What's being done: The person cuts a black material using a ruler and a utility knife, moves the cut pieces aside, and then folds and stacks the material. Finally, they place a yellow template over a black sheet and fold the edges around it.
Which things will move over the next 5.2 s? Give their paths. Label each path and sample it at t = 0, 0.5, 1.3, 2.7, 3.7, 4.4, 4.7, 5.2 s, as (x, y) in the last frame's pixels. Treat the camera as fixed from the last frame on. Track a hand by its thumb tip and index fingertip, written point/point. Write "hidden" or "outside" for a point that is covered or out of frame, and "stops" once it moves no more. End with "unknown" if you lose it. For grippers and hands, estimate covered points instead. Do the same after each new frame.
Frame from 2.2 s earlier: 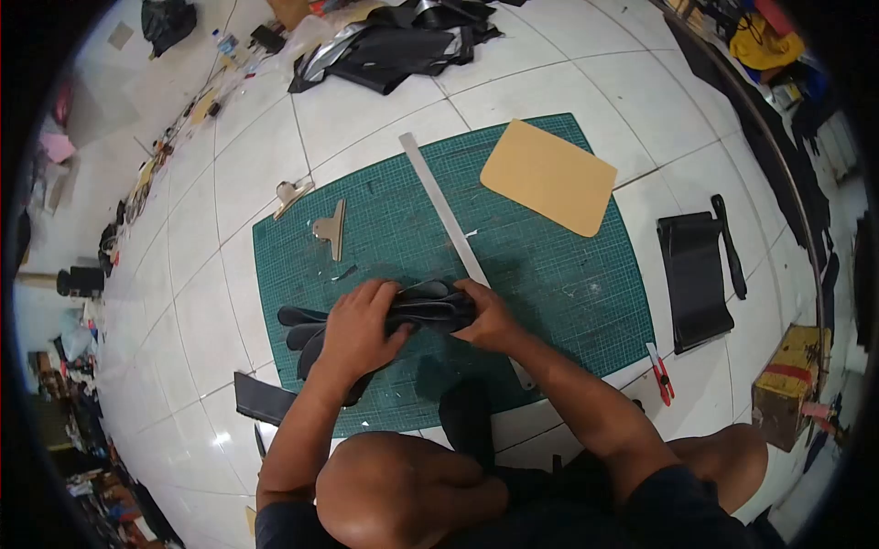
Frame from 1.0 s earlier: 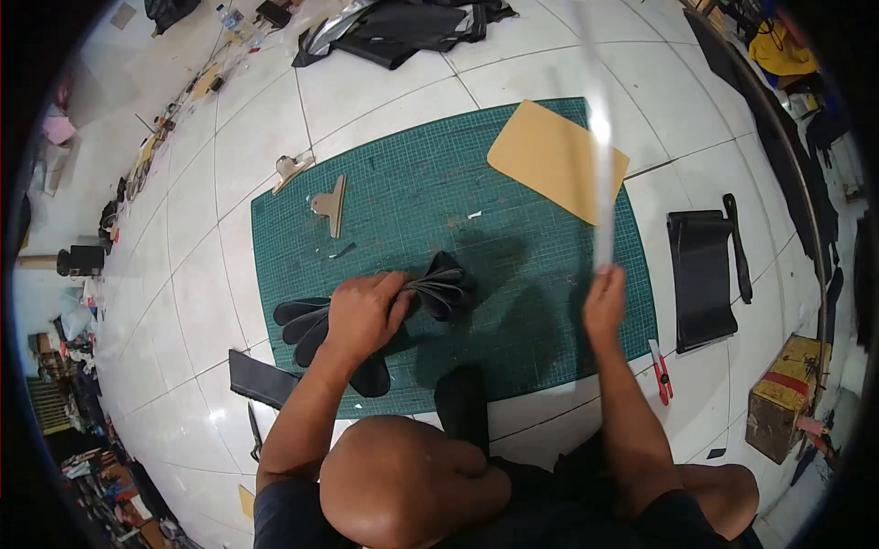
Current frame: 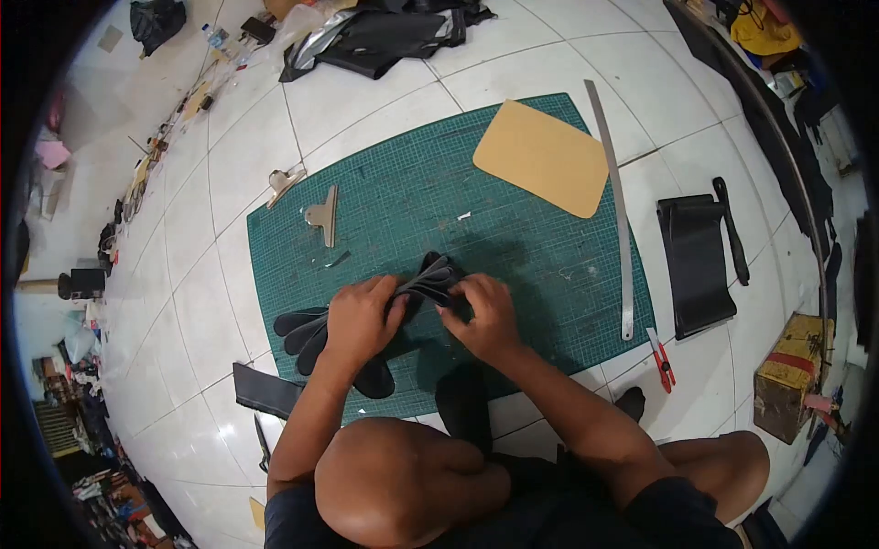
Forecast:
stack of black sheets: (391, 299) (393, 301) (394, 301) (393, 305) (395, 301) (391, 304) (408, 294) (483, 289)
left hand: (403, 301)/(398, 286) (405, 306)/(398, 287) (402, 304)/(398, 289) (398, 306)/(397, 288) (395, 311)/(389, 296) (326, 336)/(330, 316) (353, 322)/(350, 303) (421, 269)/(416, 272)
right hand: (442, 308)/(455, 291) (451, 303)/(463, 288) (453, 299)/(466, 278) (462, 305)/(445, 265) (450, 299)/(449, 277) (482, 285)/(482, 260) (489, 278)/(490, 252) (533, 248)/(539, 247)

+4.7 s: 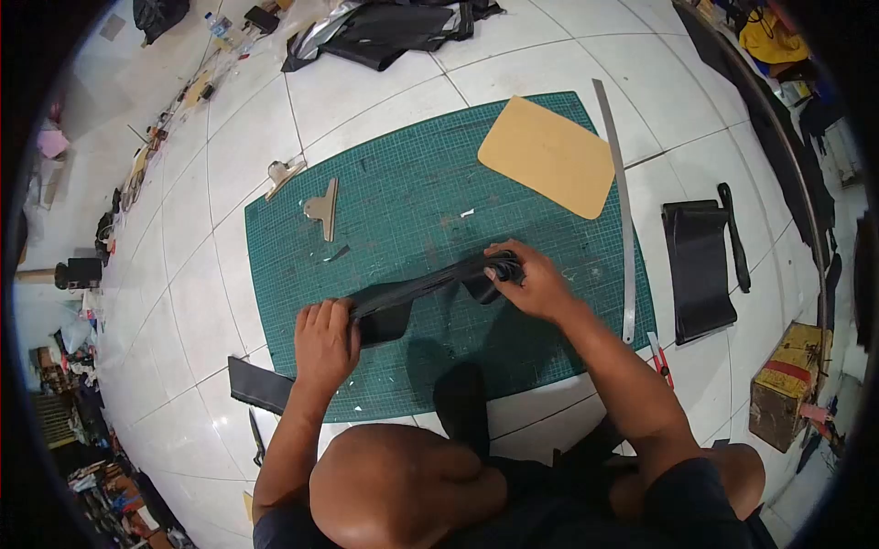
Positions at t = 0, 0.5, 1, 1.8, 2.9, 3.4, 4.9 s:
stack of black sheets: (409, 292) (484, 289) (491, 281) (488, 280) (489, 278) (500, 273) (541, 244)
yellow cardboard template: (547, 155) (547, 155) (547, 155) (547, 155) (547, 155) (545, 149) (468, 293)
left hand: (351, 321)/(349, 301) (422, 267)/(417, 269) (443, 259)/(431, 261) (438, 254)/(430, 246) (475, 310)/(449, 264) (475, 311)/(449, 265) (478, 314)/(467, 277)
right hand: (492, 278)/(494, 251) (538, 248)/(543, 247) (525, 254)/(544, 215) (515, 260)/(528, 221) (516, 259)/(528, 220) (554, 197)/(575, 169) (483, 308)/(485, 268)

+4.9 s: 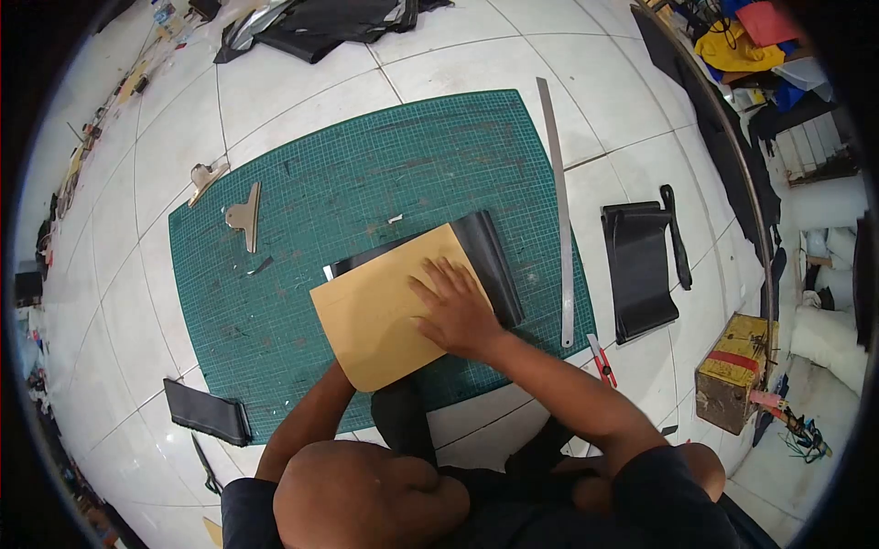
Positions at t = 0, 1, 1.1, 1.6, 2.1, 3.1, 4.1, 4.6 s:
stack of black sheets: (474, 250) (411, 239) stops
yellow cardboard template: (398, 305) (421, 293) stops
left hand: (410, 326)/(396, 287) (401, 322)/(391, 287) (400, 321)/(391, 287) (400, 322)/(391, 287) (402, 324)/(393, 288) (355, 301)/(340, 271) (361, 298)/(355, 278) (359, 296)/(353, 277)
right hand: (415, 323)/(416, 281) (435, 292)/(439, 250) stops

